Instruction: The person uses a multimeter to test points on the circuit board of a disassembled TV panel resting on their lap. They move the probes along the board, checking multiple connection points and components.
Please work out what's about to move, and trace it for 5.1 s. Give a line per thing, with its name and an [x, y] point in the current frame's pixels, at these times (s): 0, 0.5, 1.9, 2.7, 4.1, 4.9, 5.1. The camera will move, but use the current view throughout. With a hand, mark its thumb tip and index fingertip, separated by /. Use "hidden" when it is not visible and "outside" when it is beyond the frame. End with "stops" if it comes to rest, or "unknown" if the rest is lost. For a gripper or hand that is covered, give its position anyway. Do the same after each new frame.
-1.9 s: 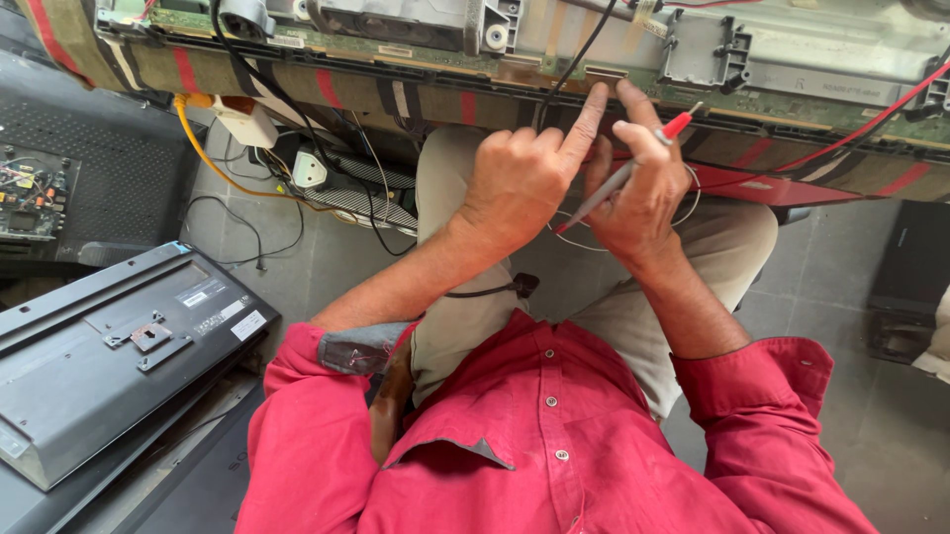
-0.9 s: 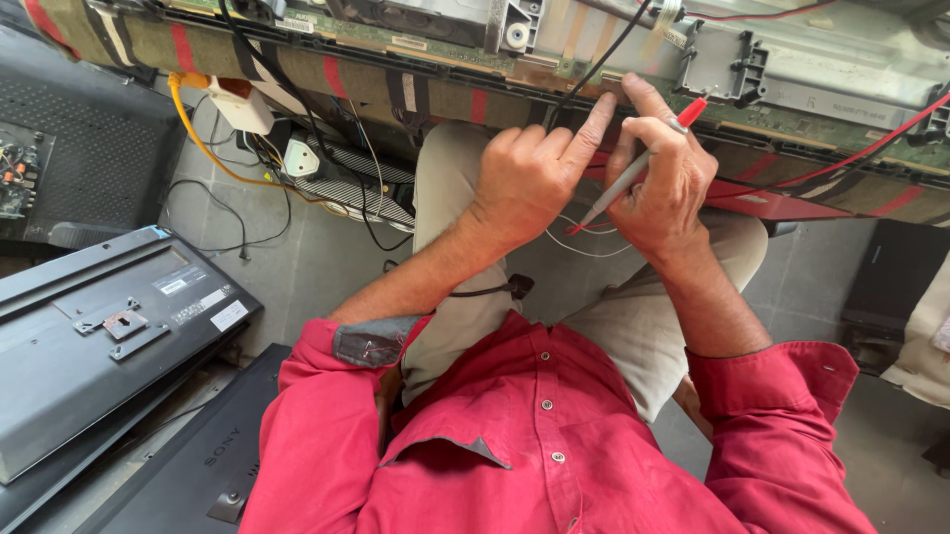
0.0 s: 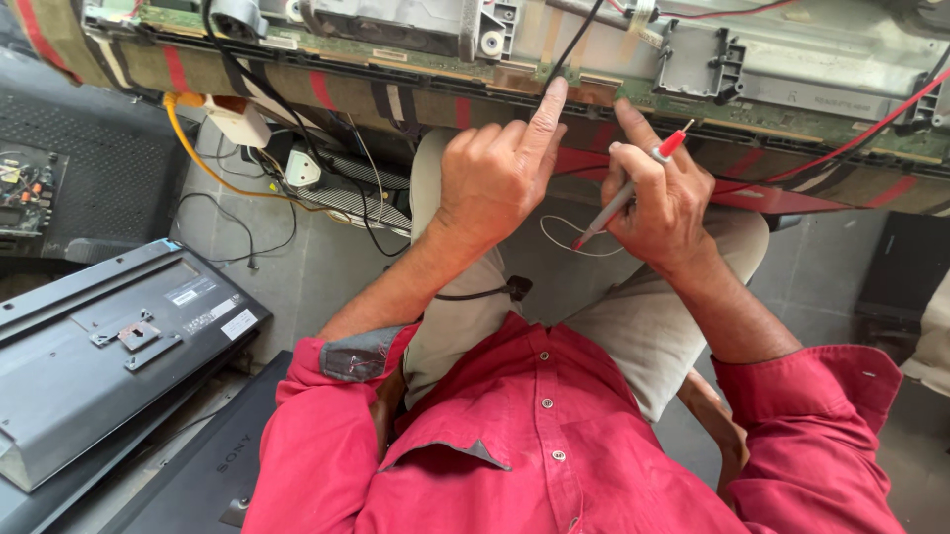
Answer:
red and grey multimeter probe: [629, 190] [626, 205] [554, 90] [553, 88] [549, 192] stops
left hand: [559, 134]/[562, 76] [526, 140]/[520, 108] [501, 122]/[493, 79] [505, 119]/[506, 75] [494, 116]/[505, 78] [480, 103]/[505, 82] [477, 102]/[503, 84]
right hand: [615, 158]/[622, 150] [593, 156]/[603, 152] [565, 85]/[556, 65] [562, 93]/[553, 56] [528, 147]/[524, 127] [542, 142]/[529, 121] [538, 143]/[528, 125]

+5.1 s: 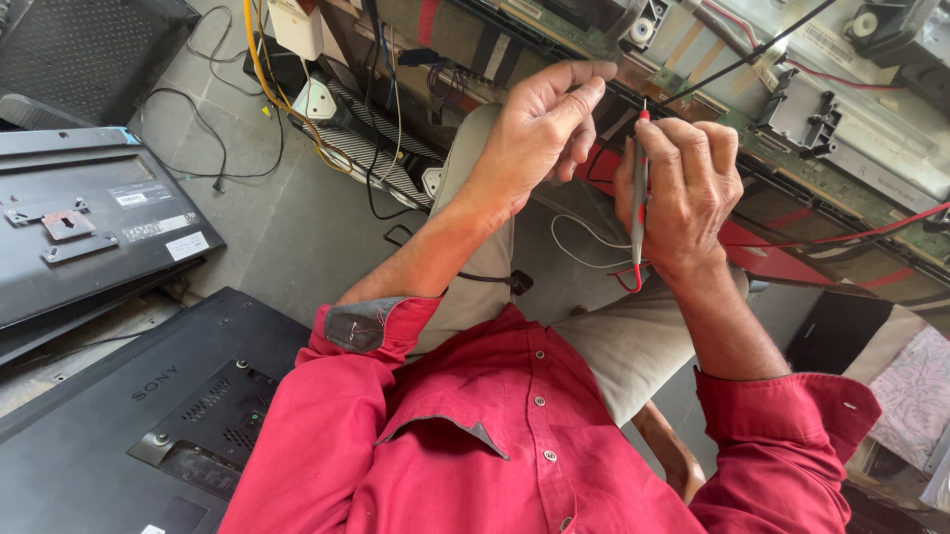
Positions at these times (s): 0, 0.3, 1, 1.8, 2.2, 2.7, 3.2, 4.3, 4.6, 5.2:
red and grey multimeter probe: [640, 190] [641, 186] [637, 197] [661, 206] [689, 243] [710, 256] [730, 245] [702, 249] [697, 264] [710, 283]
orange flex ribbon piece: [637, 71] [637, 71] [636, 71] [630, 100] [658, 116] [674, 149] [672, 153] hidden hidden hidden
black power plug with cord: [520, 282] [520, 282] [520, 282] [520, 282] [520, 282] [520, 282] [520, 282] hidden hidden [377, 96]
left hand: [596, 83]/[617, 75] [592, 81]/[616, 77] [588, 74]/[615, 73] [620, 102]/[614, 99] [644, 134]/[641, 116] [652, 186]/[671, 158] [651, 191]/[674, 164] [528, 285]/[529, 269] [517, 295]/[518, 286] [384, 109]/[387, 107]
right hand: [634, 142]/[643, 120] [635, 135]/[642, 113] [632, 132]/[639, 97] [637, 149]/[649, 118] [665, 183]/[682, 152] [721, 191]/[721, 170] [704, 170]/[679, 169] [685, 182]/[656, 195] [674, 198]/[650, 208] [690, 217]/[664, 227]

